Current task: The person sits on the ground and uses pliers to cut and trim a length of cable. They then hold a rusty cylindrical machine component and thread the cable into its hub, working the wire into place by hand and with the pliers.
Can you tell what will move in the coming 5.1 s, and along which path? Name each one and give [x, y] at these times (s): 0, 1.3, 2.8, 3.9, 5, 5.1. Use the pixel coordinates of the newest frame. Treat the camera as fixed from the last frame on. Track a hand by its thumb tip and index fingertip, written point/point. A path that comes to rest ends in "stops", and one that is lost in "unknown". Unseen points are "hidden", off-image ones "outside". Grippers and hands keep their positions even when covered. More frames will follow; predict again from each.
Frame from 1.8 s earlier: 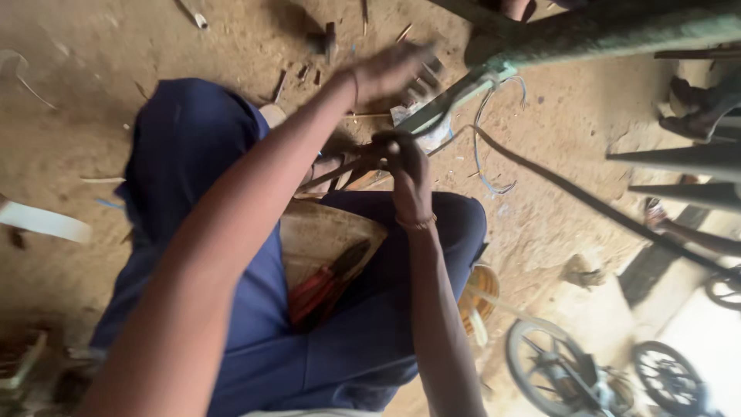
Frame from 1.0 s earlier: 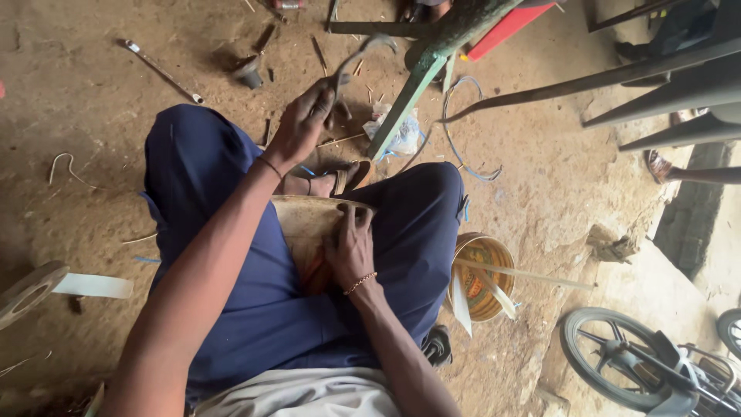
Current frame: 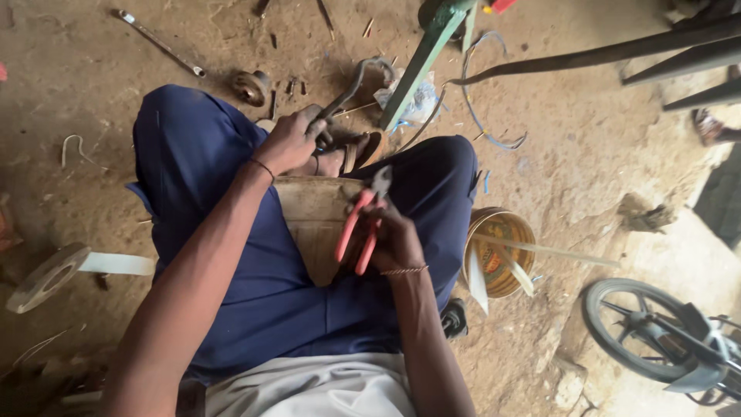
red-handled pliers: [367, 214] [395, 207] [336, 203] [375, 226] [371, 194] [375, 194]
long flat grey cable: [326, 114] [356, 132] [323, 159] [361, 124] [342, 129] [348, 133]
left hand: [325, 123]/[324, 124] [370, 129]/[351, 151] [334, 173]/[304, 167] [360, 128]/[355, 126] [349, 132]/[342, 127] [356, 149]/[342, 133]
right hand: [370, 205]/[361, 184] [391, 235]/[396, 191] [317, 228]/[320, 235] [372, 262]/[365, 216] [375, 237]/[370, 190] [381, 241]/[367, 195]

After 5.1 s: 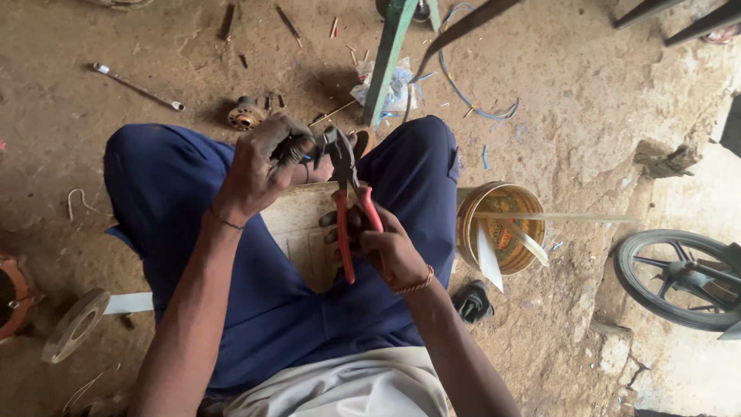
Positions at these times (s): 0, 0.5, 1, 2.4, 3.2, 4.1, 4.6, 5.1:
red-handled pliers: [352, 197] [349, 196] [351, 193] [326, 188] [295, 179] [317, 210] [327, 219] [324, 232]
long flat grey cable: [304, 144] [307, 154] [305, 155] [289, 166] [253, 151] [282, 169] [288, 178] [292, 167]
left hand: [316, 158]/[299, 144] [302, 159]/[313, 146] [310, 163]/[313, 150] [349, 178]/[357, 182] [291, 178]/[287, 174] [291, 171]/[284, 156] [300, 182]/[294, 173] [280, 171]/[277, 166]
right hand: [363, 243]/[342, 200] [346, 235]/[334, 195] [348, 206]/[334, 219] [339, 205]/[328, 254] [298, 203]/[290, 233] [323, 257]/[310, 216] [326, 259]/[306, 249] [331, 282]/[318, 258]

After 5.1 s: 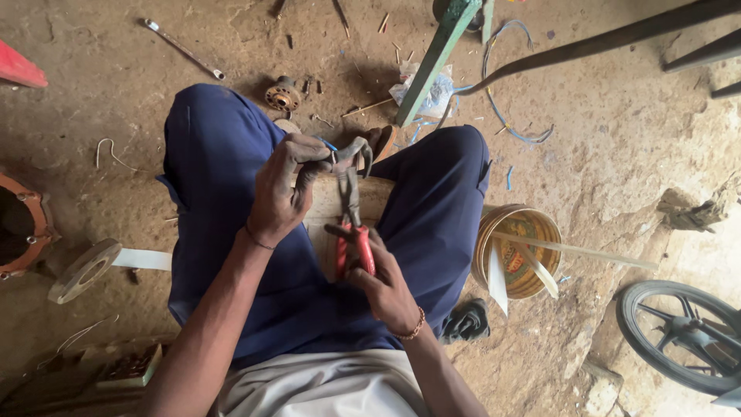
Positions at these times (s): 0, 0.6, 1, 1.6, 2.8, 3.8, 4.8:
red-handled pliers: [352, 226] [351, 225] [372, 195] [411, 164] [401, 225] [376, 196] [367, 197]
long flat grey cable: [336, 156] [319, 154] [334, 142] [371, 149] [357, 166] [349, 152] [336, 158]
left hand: [323, 159]/[322, 153] [324, 160]/[319, 148] [319, 154]/[325, 126] [346, 146]/[355, 161] [345, 180]/[354, 163] [344, 163]/[359, 147] [340, 168]/[339, 142]
right hand: [350, 276]/[341, 251] [375, 271]/[372, 259] [374, 240]/[358, 216] [429, 188]/[415, 162] [406, 266]/[404, 232] [362, 213]/[384, 199] [360, 226]/[353, 202]

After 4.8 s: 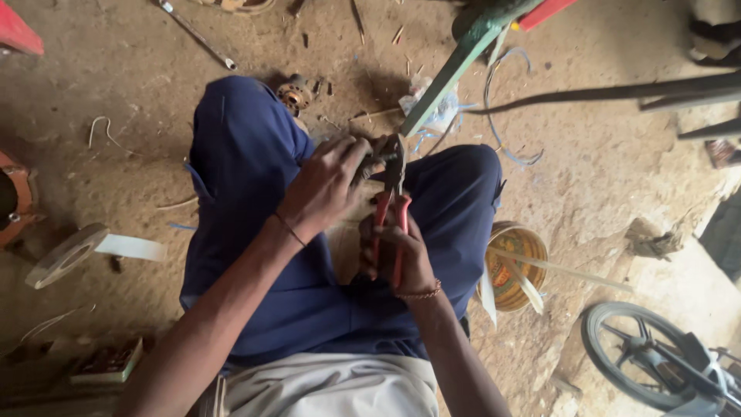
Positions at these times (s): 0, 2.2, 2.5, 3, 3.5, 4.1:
red-handled pliers: [393, 203] [334, 223] [331, 207] [338, 244] stops
long flat grey cable: [365, 162] hidden [363, 150] [385, 57] [457, 93] [469, 93]
right hand: [382, 231]/[376, 207] [339, 262]/[344, 221] [330, 254]/[342, 202] [370, 226]/[374, 209] [440, 102]/[451, 90] [447, 97]/[478, 83]

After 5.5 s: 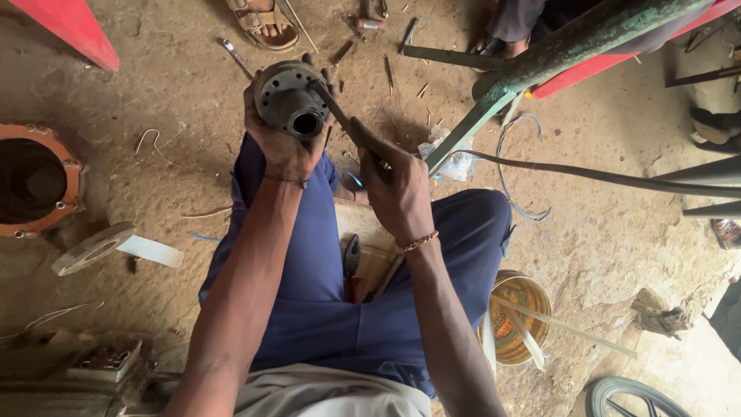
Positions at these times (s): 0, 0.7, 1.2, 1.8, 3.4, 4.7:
long flat grey cable: [365, 139] [366, 148] [381, 147] [391, 163] [379, 221] [686, 276]
rusty flanged metal hub: [291, 100] [294, 105] [329, 124] [353, 144] [325, 213] [695, 205]
left hand: [250, 84]/[288, 66] [254, 87]/[294, 67] [292, 88]/[318, 74] [345, 109]/[357, 86] [150, 25]/[153, 10] [728, 199]/[725, 206]
right hand: [365, 154]/[360, 120] [366, 163]/[363, 143] [384, 152]/[384, 125] [412, 179]/[398, 166] [391, 185]/[356, 194] [659, 304]/[642, 298]

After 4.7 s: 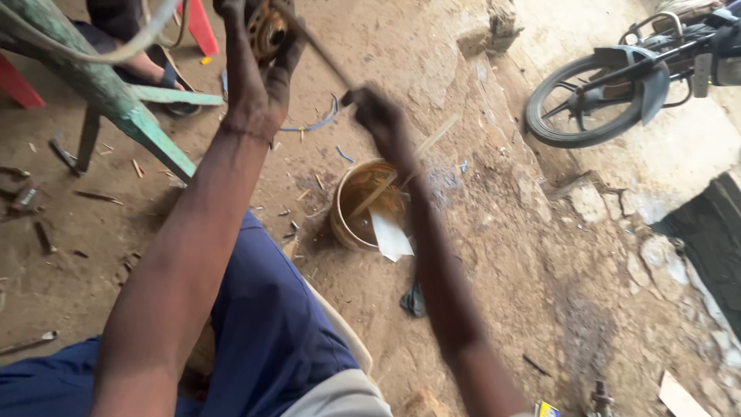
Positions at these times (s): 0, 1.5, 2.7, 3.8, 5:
long flat grey cable: [336, 72] [386, 246] [412, 237] [379, 273] [341, 191]
rusty flanged metal hub: [266, 29] [386, 268] [398, 285] [339, 231] [331, 209]
left hand: [233, 17]/[267, 8] [376, 251]/[391, 257] [398, 270]/[405, 268] [318, 204]/[345, 208] [313, 191]/[333, 191]
right hand: [355, 109]/[349, 116] [412, 298]/[404, 307] [401, 206]/[385, 204] [431, 375]/[427, 390] [350, 194]/[339, 178]

